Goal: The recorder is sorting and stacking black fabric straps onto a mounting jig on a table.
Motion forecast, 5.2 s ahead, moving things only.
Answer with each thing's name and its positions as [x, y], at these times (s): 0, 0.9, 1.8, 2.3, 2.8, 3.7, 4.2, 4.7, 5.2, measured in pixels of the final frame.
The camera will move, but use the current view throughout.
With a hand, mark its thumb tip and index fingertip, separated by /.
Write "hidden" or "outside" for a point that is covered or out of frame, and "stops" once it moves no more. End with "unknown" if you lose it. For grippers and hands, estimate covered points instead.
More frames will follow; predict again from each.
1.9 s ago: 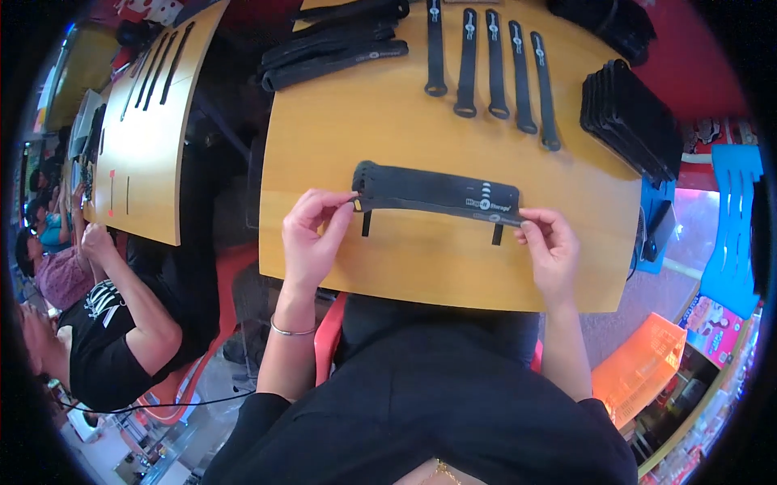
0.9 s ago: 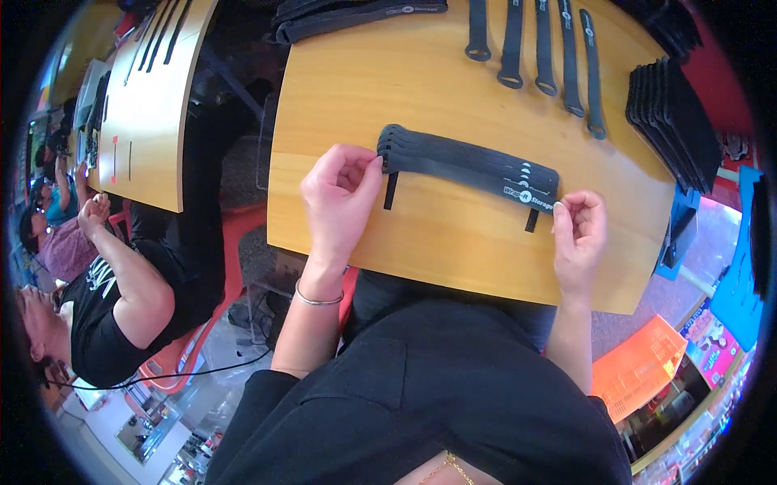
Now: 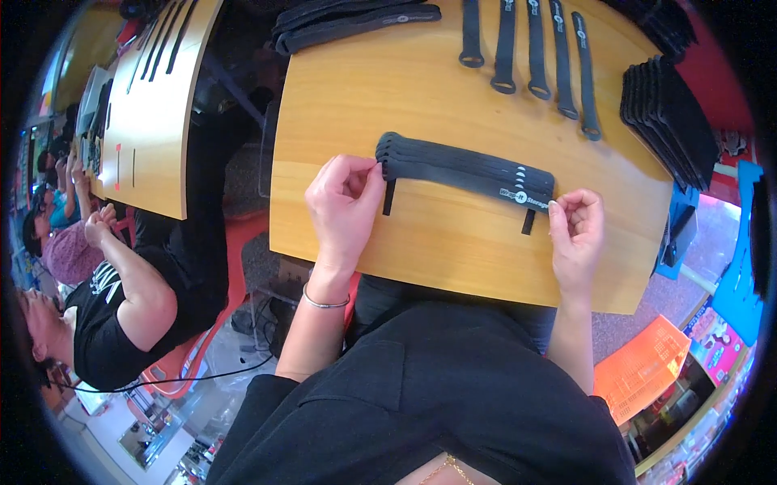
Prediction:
black fabric strap with white logo: [586, 75] [586, 75] [586, 75] [586, 75] [586, 75] [586, 75] [581, 48] [595, 64] [574, 54]
left hand: [378, 167]/[373, 167] [374, 167]/[370, 168] [375, 167]/[369, 169] [376, 167]/[370, 168] [376, 165]/[369, 164] [477, 234]/[473, 163] [422, 232]/[433, 226] [382, 235]/[388, 228] [566, 169]/[580, 112]
right hand: [553, 201]/[568, 195] [544, 199]/[558, 199] [543, 200]/[556, 204] [542, 200]/[556, 203] [546, 197]/[555, 195] [525, 209]/[539, 165] [591, 70]/[592, 49] [586, 60]/[588, 36] [584, 59]/[589, 37]

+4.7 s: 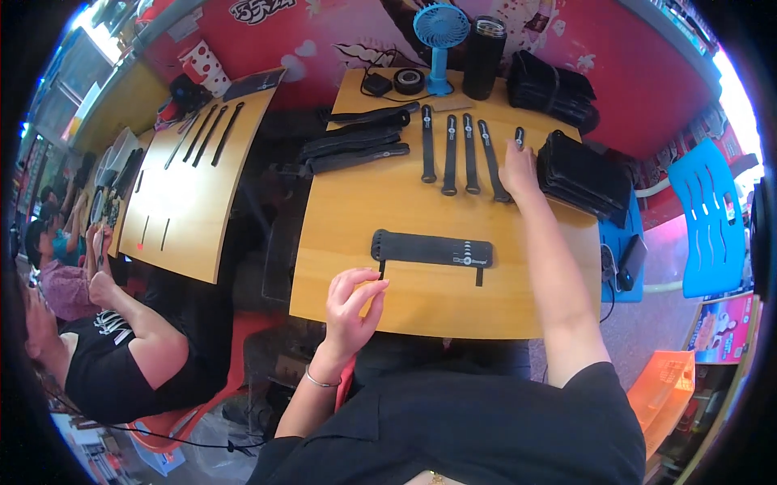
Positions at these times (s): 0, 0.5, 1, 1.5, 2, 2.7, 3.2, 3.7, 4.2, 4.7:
black fabric strap with white logo: [518, 160] [504, 157] [505, 162] [576, 146] [555, 261] [458, 277] [434, 270] [431, 266] stops
left hand: [382, 289]/[387, 280] [498, 233]/[499, 194] [499, 238]/[494, 183] [501, 241]/[491, 182] [511, 220]/[512, 201] [393, 287]/[399, 279] [372, 268]/[376, 261] [370, 262]/[370, 258] stops
right hand: [512, 159]/[512, 140] [512, 159]/[513, 140] [507, 154]/[504, 141] [569, 156]/[573, 120] [548, 259]/[559, 237] [509, 276]/[507, 265] [499, 275]/[494, 268] [498, 272]/[496, 266] stops

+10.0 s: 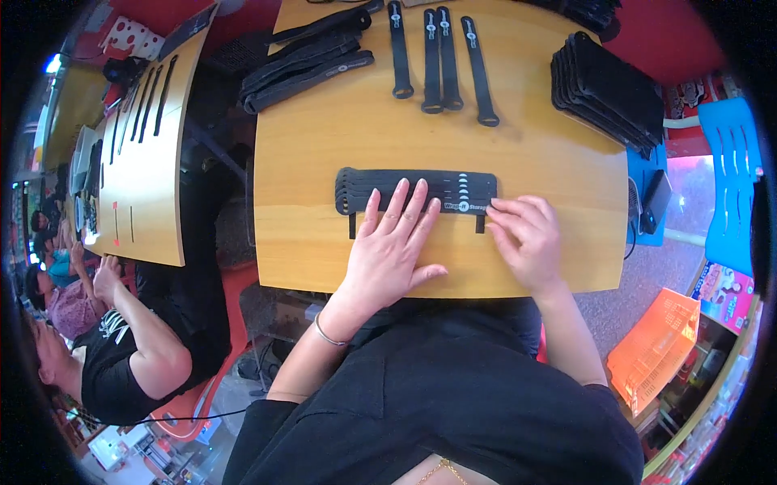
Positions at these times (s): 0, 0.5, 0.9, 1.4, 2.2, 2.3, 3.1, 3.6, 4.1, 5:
black fabric strap with white logo: [478, 72] [478, 72] [502, 73] [484, 224] [421, 222] [419, 219] [417, 212] stops
left hand: [450, 266]/[436, 199] [452, 251]/[449, 200] [451, 236]/[436, 180] [405, 240]/[412, 231] [341, 221]/[343, 214] [342, 216]/[340, 210] [342, 208]/[337, 206] unknown
right hand: [501, 218]/[500, 204] [484, 63]/[502, 44] [501, 68]/[506, 62] [515, 220]/[523, 208] [506, 227]/[502, 215] [500, 222]/[504, 212] [494, 213]/[505, 209] stops

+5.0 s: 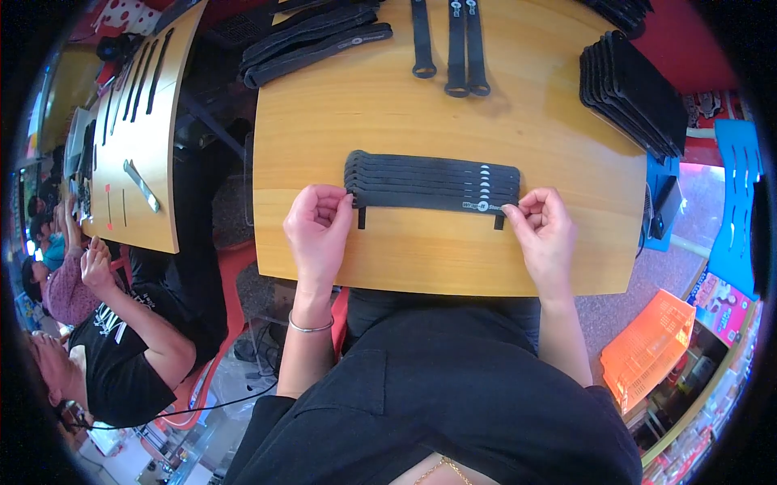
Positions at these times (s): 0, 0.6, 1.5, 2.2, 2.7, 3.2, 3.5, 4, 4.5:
black fabric strap with white logo: [476, 41] [476, 41] [476, 41] [476, 41] [510, 50] [521, 74] [584, 163] [505, 265] [438, 224]
left hand: [350, 194]/[345, 194] [350, 195]/[345, 195] [479, 249]/[474, 183] [482, 134]/[474, 78] [461, 94]/[462, 63] [478, 104]/[484, 65] [486, 197]/[496, 171] [405, 251]/[413, 236] [361, 227]/[354, 211]
right hand: [511, 203]/[528, 203] [509, 205]/[526, 202] [532, 205]/[527, 199] [491, 40]/[499, 18] [512, 65]/[519, 29] [517, 89]/[527, 72] [545, 162]/[549, 143] [549, 262]/[558, 252] [525, 221]/[526, 208]

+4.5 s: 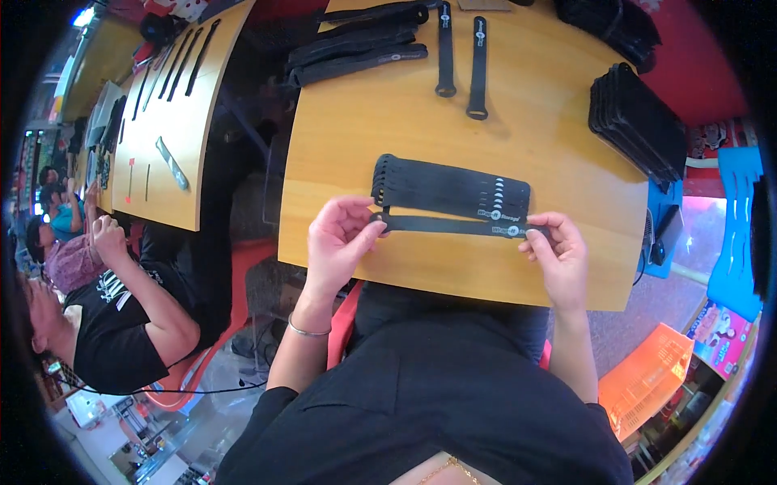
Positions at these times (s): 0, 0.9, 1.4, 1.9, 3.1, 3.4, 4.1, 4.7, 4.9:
black fabric strap with white logo: [454, 226] [451, 214] stops
left hand: [384, 223]/[379, 208] [375, 202]/[372, 195] stops
right hand: [532, 231]/[534, 219] [529, 226]/[532, 215] [528, 225]/[533, 214] [523, 226]/[530, 214] stops

